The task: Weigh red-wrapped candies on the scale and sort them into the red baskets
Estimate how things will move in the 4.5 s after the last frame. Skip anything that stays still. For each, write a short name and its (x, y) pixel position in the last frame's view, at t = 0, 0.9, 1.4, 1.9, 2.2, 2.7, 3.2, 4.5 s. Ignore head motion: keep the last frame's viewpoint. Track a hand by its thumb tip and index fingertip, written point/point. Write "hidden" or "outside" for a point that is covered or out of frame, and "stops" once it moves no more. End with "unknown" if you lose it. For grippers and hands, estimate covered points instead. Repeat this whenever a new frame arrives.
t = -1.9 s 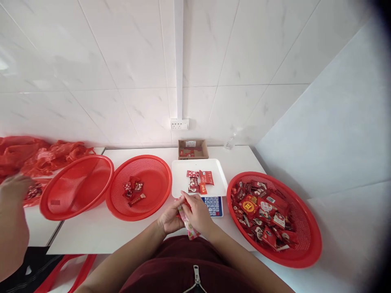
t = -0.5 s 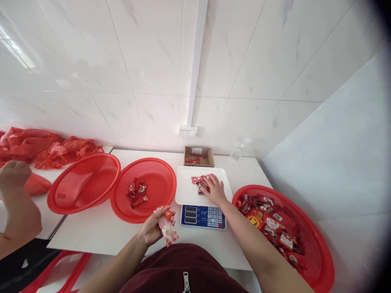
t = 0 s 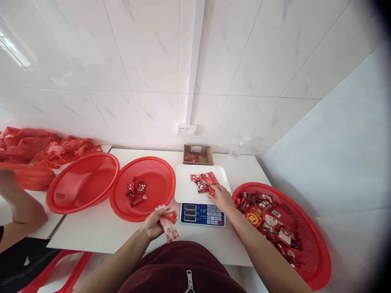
red plastic basket: (143, 188) (143, 188) (143, 188) (103, 235) (56, 232) (60, 218) stops
red plastic basket: (83, 182) (83, 182) (83, 182) (112, 164) (139, 173) stops
long pink candy packet: (168, 228) (188, 227) (199, 227) (203, 229) (202, 230) (207, 225) (188, 219) (163, 221)
left hand: (170, 214)/(167, 207) (192, 217)/(189, 196) (127, 189)/(115, 181) (109, 187)/(114, 185) (113, 182)/(112, 177) (146, 196)/(145, 190) (190, 195)/(196, 199) (166, 204)/(165, 203)
right hand: (211, 193)/(210, 185) (186, 201)/(182, 198) (195, 206)/(195, 212) (199, 209)/(199, 215) (201, 209)/(199, 215) (206, 202)/(204, 208) (188, 196)/(183, 197) (194, 188)/(194, 178)

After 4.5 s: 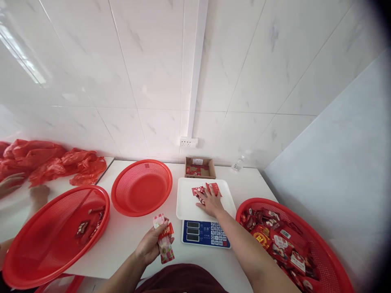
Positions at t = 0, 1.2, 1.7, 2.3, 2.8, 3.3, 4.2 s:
long pink candy packet: (164, 241) (159, 245) (161, 246) (179, 236) (197, 215) (191, 194) (192, 198)
red square candy packet: (214, 189) (214, 189) (208, 193) (135, 194) stops
red candy packet with white dots: (197, 191) (160, 182) stops
dark red and white candy packet: (201, 199) (141, 201) stops
orange-red candy packet: (167, 231) (163, 233) (164, 234) (186, 231) (203, 214) (200, 198) (200, 196)
small red and white candy: hidden hidden hidden hidden (211, 213) (209, 205) (209, 202)
left hand: (168, 221)/(166, 220) (164, 225)/(162, 223) (165, 226)/(163, 228) (191, 223)/(190, 215) (210, 207)/(205, 203) (199, 204)/(196, 192) (189, 223)/(188, 215)
right hand: (197, 203)/(197, 192) (169, 176)/(171, 173) (204, 194)/(204, 191) (182, 214)/(181, 211) (208, 203)/(210, 204) (212, 212)/(208, 204) (243, 240)/(244, 231)

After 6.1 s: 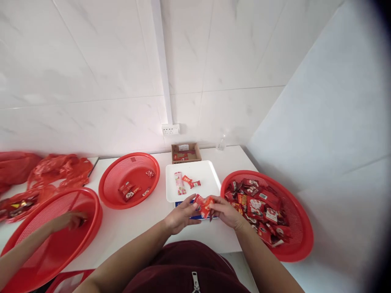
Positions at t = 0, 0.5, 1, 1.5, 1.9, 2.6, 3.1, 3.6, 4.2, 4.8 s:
flat red candy packet: (202, 204) (179, 210) (176, 209) (171, 209) (170, 209) (166, 215) (167, 215) (170, 220) stops
dark red candy packet: (211, 212) (196, 200) (197, 196) hidden hidden hidden hidden hidden hidden hidden
red packet with pale yellow panel: hidden hidden hidden (254, 204) (252, 196) (179, 172) stops
left hand: (196, 204)/(196, 197) (179, 204)/(177, 202) (175, 206)/(174, 198) (170, 213)/(172, 197) (169, 214)/(173, 196) (165, 220)/(169, 201) (166, 214)/(169, 207) (169, 208)/(172, 212) stops
right hand: (209, 202)/(207, 202) (195, 196)/(195, 193) (199, 194)/(200, 189) (252, 206)/(254, 197) (248, 195)/(251, 191) (229, 199)/(228, 192) (234, 207)/(234, 203) (247, 201)/(244, 196) (233, 191)/(233, 182) (207, 183)/(206, 177)

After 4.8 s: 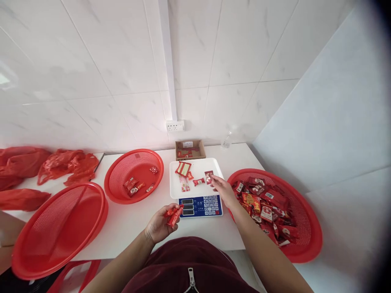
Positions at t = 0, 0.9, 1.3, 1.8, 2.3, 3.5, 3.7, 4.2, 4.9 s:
red plastic basket: (59, 230) (59, 230) (59, 230) (59, 230) (68, 196) (132, 178) stops
red plastic basket: (134, 176) (134, 176) (134, 176) (134, 176) (126, 217) (60, 237) stops
flat red candy packet: (175, 216) (190, 217) (195, 217) (232, 208) stops
red packet with pale yellow panel: (183, 168) (183, 168) (183, 168) (183, 168) (183, 168) (183, 168) (185, 168) (187, 175) (145, 172)
dark red candy with white picture: (209, 177) (197, 173) stops
left hand: (174, 206)/(176, 207) (180, 222)/(181, 208) (196, 219)/(196, 200) (123, 194)/(109, 188) (104, 202)/(104, 193) (187, 193)/(185, 170) (191, 191)/(191, 173) (187, 180)/(191, 179) (199, 181)/(191, 168)
right hand: (212, 180)/(211, 175) (191, 208)/(190, 207) (192, 199)/(184, 206) (226, 197)/(226, 197) (228, 198)/(228, 196) (227, 198)/(227, 197) (228, 199)/(227, 197) stops

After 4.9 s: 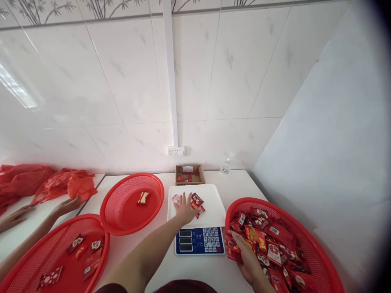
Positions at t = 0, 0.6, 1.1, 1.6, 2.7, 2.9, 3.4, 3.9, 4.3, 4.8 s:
small red and white candy: (200, 211) (196, 204) hidden hidden (148, 211) stops
flat red candy packet: (233, 247) (235, 247) (220, 233) (211, 217) (211, 217) (211, 217) (209, 217) (199, 215) stops
dark red candy with white picture: (197, 199) (193, 199) (160, 197) (130, 196) stops
small bunch of red and white candies: hidden hidden hidden hidden (250, 220) (216, 206) (188, 210) stops
dark red square candy packet: hidden hidden hidden hidden hidden (220, 214) (214, 210) (208, 211) (190, 237) (175, 237)
left hand: (199, 209)/(191, 193) (191, 206)/(197, 202) (155, 201)/(150, 194) (154, 210)/(152, 203) (180, 225)/(181, 219) (181, 230)/(183, 224) (169, 237)/(172, 232) (174, 236)/(177, 232) (191, 231)/(194, 234) (177, 232)/(179, 234)
right hand: (231, 233)/(229, 230) (233, 232)/(229, 230) (219, 219)/(217, 219) (237, 215)/(243, 206) (238, 223)/(243, 215) (214, 213)/(218, 208) (211, 212)/(210, 204) (204, 214)/(205, 203) (202, 237)/(201, 217) (254, 237)/(255, 238)

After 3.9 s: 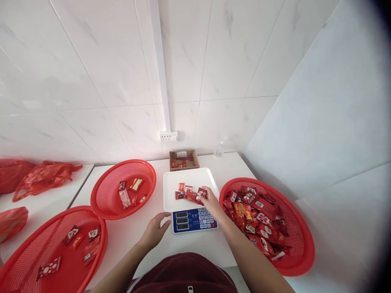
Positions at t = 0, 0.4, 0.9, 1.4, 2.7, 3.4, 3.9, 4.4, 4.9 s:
dark red square candy packet: (202, 193) (185, 218) (171, 219) (167, 223) (149, 241) (180, 229) (178, 228) (184, 225) (180, 231)
red and yellow snack packet: (243, 210) (243, 210) (241, 208) (209, 181) (193, 183) stops
left hand: (170, 219)/(172, 215) (186, 213)/(189, 215) (173, 215)/(175, 217) (169, 218)/(170, 220) (153, 244)/(154, 239) (185, 235)/(185, 229) (184, 231)/(183, 227) (189, 229)/(188, 225) (184, 235)/(183, 229)
right hand: (198, 196)/(199, 186) (197, 217)/(195, 199) (243, 210)/(244, 211) (213, 183)/(214, 181) (239, 228)/(239, 223) (247, 217)/(245, 221) (260, 209)/(254, 208) (251, 215)/(254, 215) (250, 212)/(252, 211)

